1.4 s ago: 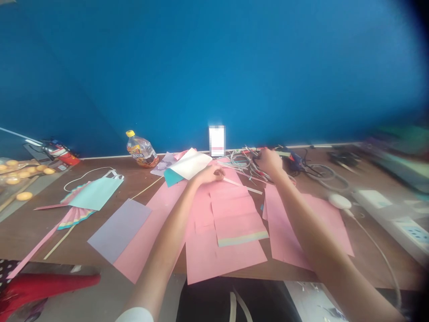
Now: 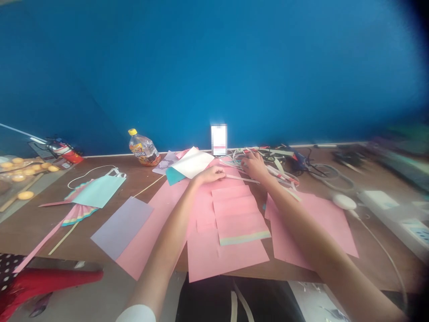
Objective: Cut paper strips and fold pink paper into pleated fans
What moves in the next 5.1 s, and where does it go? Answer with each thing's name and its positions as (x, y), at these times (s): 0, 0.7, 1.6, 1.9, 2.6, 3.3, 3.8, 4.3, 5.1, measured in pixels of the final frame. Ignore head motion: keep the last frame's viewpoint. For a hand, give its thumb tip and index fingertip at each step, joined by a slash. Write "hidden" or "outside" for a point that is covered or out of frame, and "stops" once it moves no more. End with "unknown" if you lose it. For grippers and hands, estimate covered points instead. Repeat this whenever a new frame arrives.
white tape roll: hidden (245, 144) (230, 153) (229, 152) (226, 152) (222, 155) (219, 157) (222, 162) (218, 173)
left hand: (226, 175)/(224, 178) (228, 173)/(229, 172) (224, 157)/(225, 160) (222, 155)/(223, 158) (218, 154)/(219, 157) (215, 156)/(216, 158) (215, 159)/(217, 161) (215, 161)/(219, 157) (224, 168)/(230, 163)
right hand: (244, 165)/(242, 164) (248, 144)/(248, 147) (236, 148)/(232, 147) (237, 147)/(235, 145) (237, 158)/(229, 151) (255, 148)/(249, 147) (245, 153)/(240, 147) (225, 166)/(225, 155) (236, 161)/(230, 157)

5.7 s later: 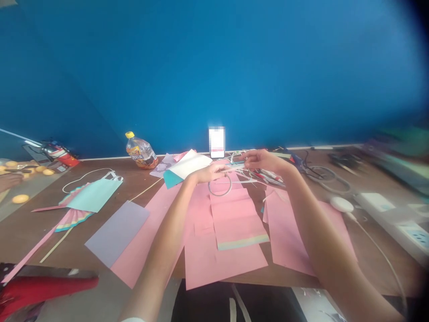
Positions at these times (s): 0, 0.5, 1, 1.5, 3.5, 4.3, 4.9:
white tape roll: (220, 184) (218, 175) (217, 176) (217, 175) hidden (218, 183) (217, 173)
left hand: (227, 175)/(233, 173) (222, 166)/(229, 167) (219, 167)/(223, 169) (219, 165)/(223, 167) unknown
right hand: (245, 166)/(240, 161) (250, 144)/(245, 146) (228, 175)/(221, 167) (232, 177)/(220, 161) (248, 171)/(253, 177) (232, 174)/(227, 173) (232, 169)/(232, 173)

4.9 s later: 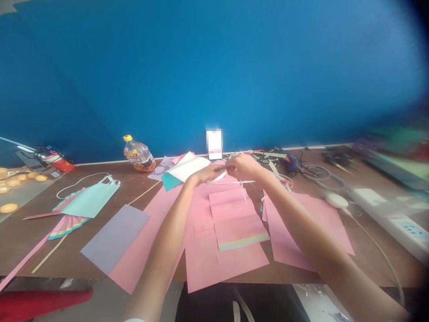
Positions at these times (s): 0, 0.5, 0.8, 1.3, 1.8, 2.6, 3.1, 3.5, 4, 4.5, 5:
creased pink paper with striped edge: (235, 216) (235, 216) (235, 216) (235, 216) (235, 216) (238, 219) (232, 214) (221, 196) (218, 183) (218, 174) (222, 165)
white tape roll: (216, 174) (204, 179) stops
right hand: (231, 170)/(230, 174) (247, 138)/(249, 142) (240, 142)/(240, 147) (238, 168)/(229, 169) (227, 173)/(226, 177) (240, 193)/(239, 193) (236, 190)/(236, 190) (240, 177)/(244, 179) (231, 166)/(232, 165) (233, 156)/(234, 153) (234, 149)/(234, 150)

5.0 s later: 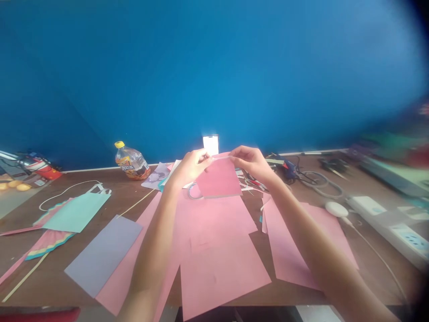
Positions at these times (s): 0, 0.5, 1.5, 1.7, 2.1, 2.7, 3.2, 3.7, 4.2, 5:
creased pink paper with striped edge: (219, 178) (218, 178) (227, 176) (227, 179) (226, 180) (230, 179) (234, 178) (242, 176) (234, 171) (237, 175)
white tape backing strip: (221, 156) (223, 156) (227, 153) (227, 155) (230, 151) (254, 165) hidden hidden hidden hidden
left hand: (215, 159)/(211, 165) (216, 159)/(211, 156) (219, 152)/(218, 162) (224, 157)/(222, 162) (219, 164)/(217, 158) unknown
right hand: (231, 159)/(231, 160) (231, 158)/(231, 161) (237, 149)/(236, 154) (237, 149)/(236, 153) (244, 148)/(244, 152) (261, 141)/(261, 155) (250, 154)/(249, 162) (245, 146)/(240, 151) (244, 145)/(240, 150) (243, 148)/(243, 151)

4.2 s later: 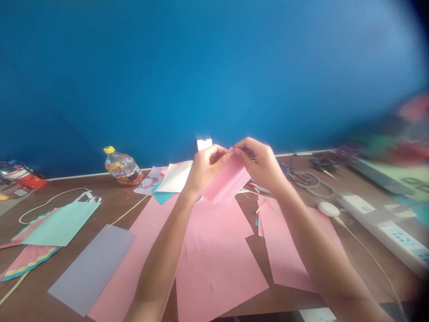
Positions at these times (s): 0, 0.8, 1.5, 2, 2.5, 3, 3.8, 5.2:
creased pink paper with striped edge: (227, 179) (229, 183) (223, 183) (218, 197) (227, 207) (233, 202) (238, 183) (234, 181)
white tape backing strip: hidden hidden (213, 182) (206, 183) (206, 196) (208, 192) (203, 137) hidden
left hand: (235, 154)/(233, 155) (237, 154)/(233, 155) (227, 149)/(233, 157) (228, 149)/(235, 163) (231, 160)/(234, 169) (233, 164)/(233, 161) (207, 136)/(205, 142) (235, 150)/(228, 155)
right hand: (237, 149)/(233, 154) (236, 153)/(237, 155) (237, 153)/(237, 158) (233, 157)/(232, 165) (229, 172)/(230, 178) (236, 160)/(234, 164) (242, 151)/(242, 154) (236, 152)/(230, 153)

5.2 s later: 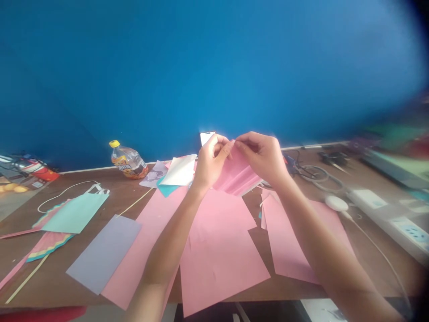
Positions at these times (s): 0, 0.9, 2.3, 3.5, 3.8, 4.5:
left hand: (238, 142)/(231, 147) (237, 143)/(231, 148) (231, 147)/(228, 153) (229, 148)/(227, 159) (226, 148)/(226, 159) (229, 150)/(224, 144)
right hand: (239, 143)/(233, 145) (240, 143)/(233, 145) (249, 135)/(248, 139) (247, 136)/(243, 137) (241, 144)/(238, 149) (243, 141)/(245, 144)

